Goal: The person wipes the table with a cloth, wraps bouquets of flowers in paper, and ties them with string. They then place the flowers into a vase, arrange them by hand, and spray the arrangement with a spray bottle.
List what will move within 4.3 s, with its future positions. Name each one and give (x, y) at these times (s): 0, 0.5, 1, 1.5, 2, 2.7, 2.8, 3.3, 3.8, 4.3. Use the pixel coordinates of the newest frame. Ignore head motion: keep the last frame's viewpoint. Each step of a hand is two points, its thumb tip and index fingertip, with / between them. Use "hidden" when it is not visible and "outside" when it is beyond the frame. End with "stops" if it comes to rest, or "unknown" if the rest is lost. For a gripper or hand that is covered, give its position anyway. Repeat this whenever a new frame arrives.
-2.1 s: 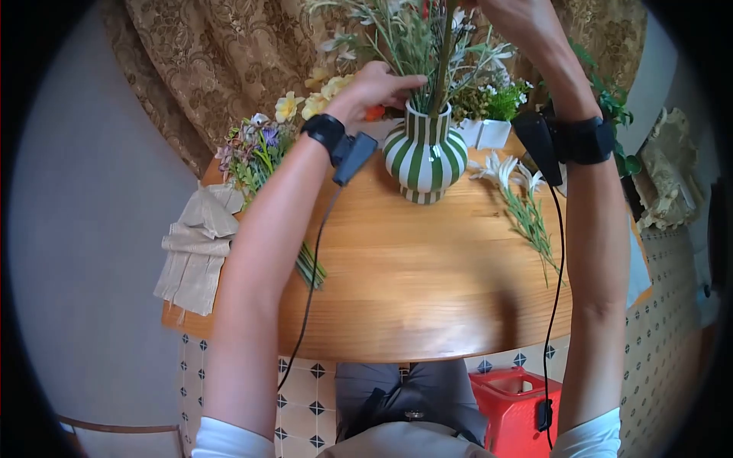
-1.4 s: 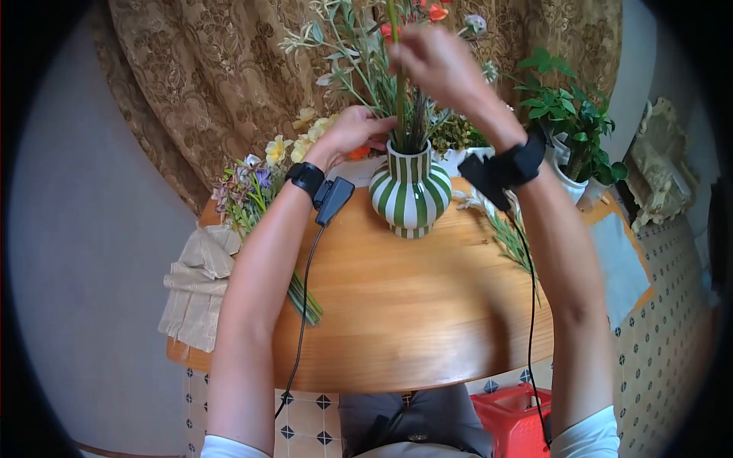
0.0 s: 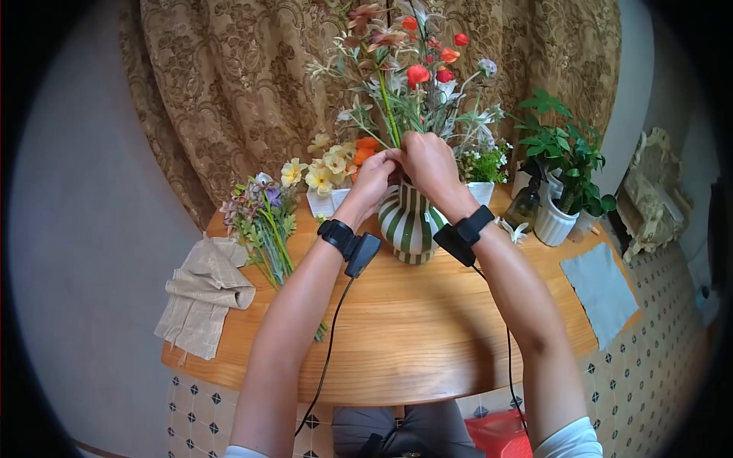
brown orchid stem: (383, 86) (371, 89) (371, 91) (353, 96) (339, 98) (332, 86) (336, 91) (347, 83) (367, 115) (367, 115)
bunch of red flowers and greenery: (421, 89) (428, 99) (441, 99) (443, 96) (423, 95) (450, 99) (459, 99) (457, 97) (456, 118) (458, 119)
left hand: (395, 158)/(406, 156) (406, 153)/(411, 158) (417, 165)/(415, 180) (404, 154)/(402, 156) (396, 148)/(395, 152) (401, 151)/(383, 146) (404, 148)/(389, 145) (408, 151)/(409, 143) (322, 227)/(318, 223) (307, 247)/(303, 245)
right hand: (394, 151)/(410, 154) (423, 160)/(434, 163) (424, 163)/(422, 177) (423, 149)/(422, 143) (419, 168)/(414, 166) (434, 165)/(426, 158) (467, 153)/(438, 146) (459, 149)/(442, 148) (455, 155)/(440, 161) (454, 156)/(439, 171)

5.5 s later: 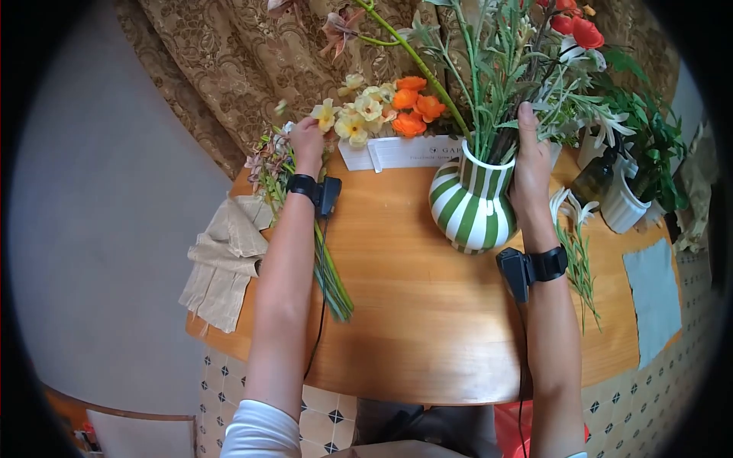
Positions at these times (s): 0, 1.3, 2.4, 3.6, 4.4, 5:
pink orchid stem with green buds: (297, 233) (297, 233) (297, 233) hidden hidden (282, 227)
white iris stem: (290, 154) (290, 154) (290, 154) (290, 154) (290, 154) (287, 203)
bunch of red flowers and greenery: (525, 60) (522, 57) (514, 58) (515, 55) (515, 50) (517, 32)
left hand: (323, 122)/(324, 116) (352, 127)/(344, 115) (298, 170)/(302, 176) (356, 120)/(349, 110) (325, 141)/(326, 139) (305, 203)/(301, 217)
right hand: (527, 105)/(504, 120) (528, 104)/(502, 123) (526, 106)/(505, 130) (528, 106)/(501, 123) (525, 108)/(502, 125) (541, 140)/(530, 136)

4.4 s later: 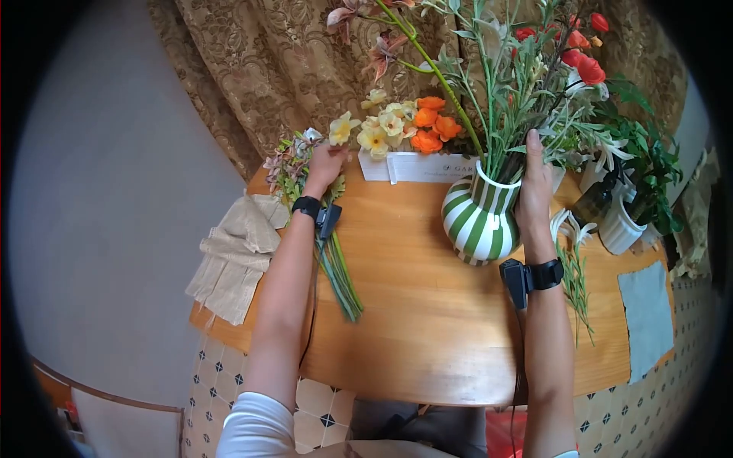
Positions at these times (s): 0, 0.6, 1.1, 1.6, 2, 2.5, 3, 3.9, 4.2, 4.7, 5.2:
brown orchid stem: (421, 52) (421, 52) (421, 52) (421, 52) (421, 52) (421, 52) (421, 52) (421, 52) (421, 52) (421, 52) (416, 23)
branched brown orchid stem: hidden hidden hidden hidden hidden hidden hidden (213, 195) (218, 243) hidden (509, 30)
pink orchid stem with green buds: hidden (318, 212) (286, 214) (271, 230) (319, 240) (243, 261) (335, 219) (356, 223) (349, 251) stops
white iris stem: (312, 140) (308, 206) (291, 216) (260, 219) (381, 134) (310, 242) (327, 226) (303, 197) stops
bunch of red flowers and greenery: (529, 82) (533, 66) stops
left hand: (346, 150)/(346, 148) (324, 207)/(318, 220) (294, 222)/(303, 222) (304, 266)/(312, 258) (320, 235)/(323, 237) (257, 261)/(262, 261) (326, 219)/(335, 224) (245, 225)/(244, 223) (278, 293)/(264, 278) (431, 208)/(422, 189) (475, 108)/(474, 113)
right hand: (534, 135)/(512, 149) (546, 165)/(537, 160) (473, 293)/(472, 287) (294, 237)/(304, 237) (370, 143)/(377, 129) (329, 249)/(336, 249) (337, 217)/(331, 229) (353, 243)/(363, 219) (236, 292)/(247, 262) unknown

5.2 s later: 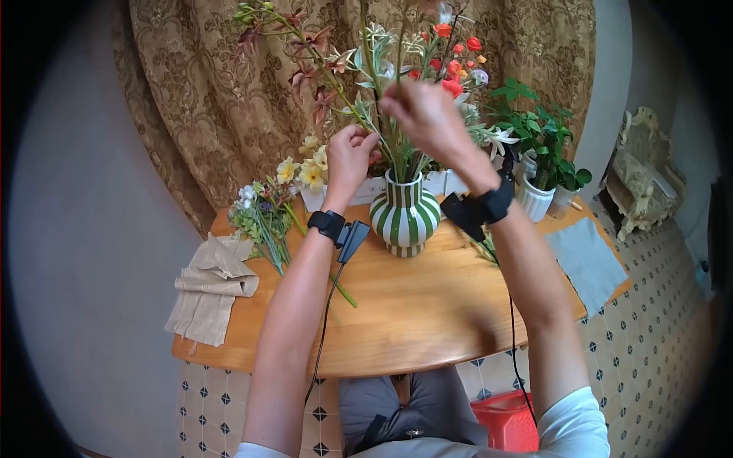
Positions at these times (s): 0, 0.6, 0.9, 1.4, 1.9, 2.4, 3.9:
brown orchid stem: (332, 86) (335, 60) (351, 74) (344, 78) (338, 72) (334, 78) (362, 115)
branched brown orchid stem: (387, 80) (370, 87) (371, 84) (364, 80) (358, 68) (348, 77) (362, 109)
bunch of red flowers and greenery: (429, 74) (429, 74) (429, 74) (429, 74) (429, 74) (427, 95) (421, 100)
pale green foliage stem: (263, 238) (263, 238) (263, 238) (263, 238) (263, 238) (263, 238) (265, 264)
left hand: (375, 135)/(376, 139) (371, 130)/(374, 131) (378, 122)/(382, 129) (358, 135)/(377, 140) (387, 139)/(383, 149) (389, 152)/(381, 149) (271, 265)/(266, 270)
right hand: (387, 99)/(395, 98) (388, 161)/(400, 168) (387, 161)/(401, 175) (397, 165)/(404, 158) (407, 153)/(414, 155) (403, 164)/(438, 141) (409, 153)/(405, 156)

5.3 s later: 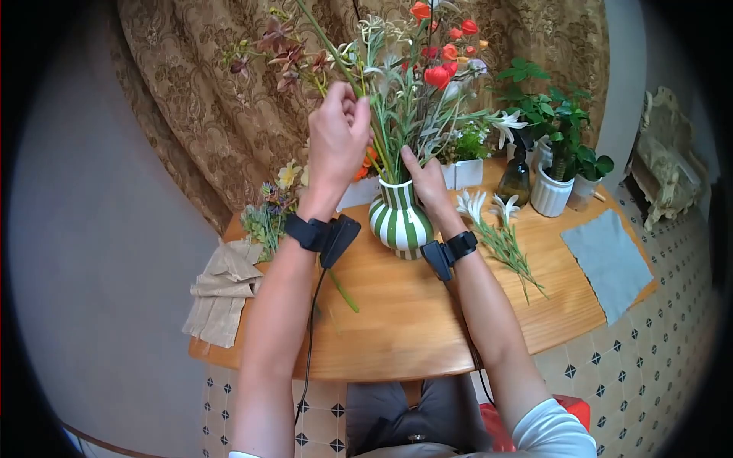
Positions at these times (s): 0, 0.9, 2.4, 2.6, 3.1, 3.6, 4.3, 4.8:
white iris stem: (341, 69) (365, 87) stops
white iris stem: hidden hidden (284, 75) (330, 54) (375, 89) (342, 50) (377, 81) (376, 84)
left hand: (365, 100)/(360, 106) (326, 233)/(317, 237) (293, 64)/(301, 67) (340, 41)/(344, 45) (393, 104)/(394, 112) (361, 49)/(361, 56) (396, 139)/(388, 143) (379, 147)/(365, 126)

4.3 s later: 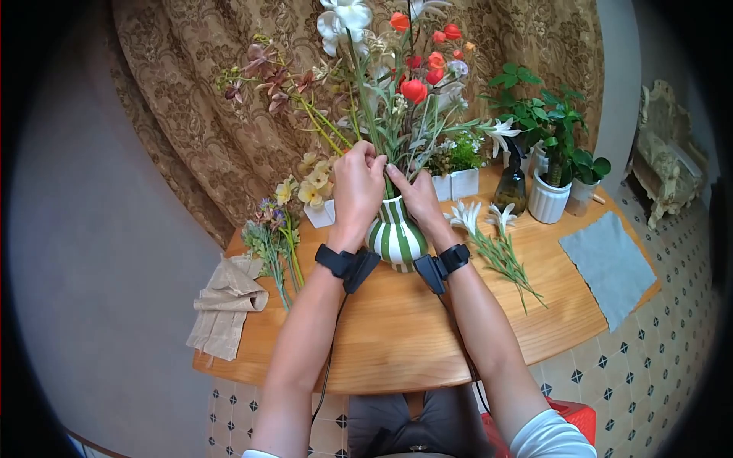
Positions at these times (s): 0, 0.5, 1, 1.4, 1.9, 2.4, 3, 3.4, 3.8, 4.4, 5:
pink orchid stem with green buds: (294, 254) (294, 254) (294, 254) (294, 254) (294, 254) (276, 244) (308, 86) (342, 101) (339, 112) (362, 118) (362, 118)
pale green foliage stem: (270, 261) (270, 261) (270, 261) (270, 261) (270, 261) (270, 261) (270, 261) (270, 261) (270, 261) (270, 261) (267, 283)
left hand: (385, 155)/(377, 159) (368, 163)/(354, 143) (370, 155)/(362, 164) (371, 164)/(371, 165) (301, 254)/(293, 254) (271, 234)/(272, 236) (326, 95)/(318, 99) (370, 153)/(358, 161) (374, 171)/(366, 186) (331, 238)/(323, 234) (294, 273)/(295, 282)

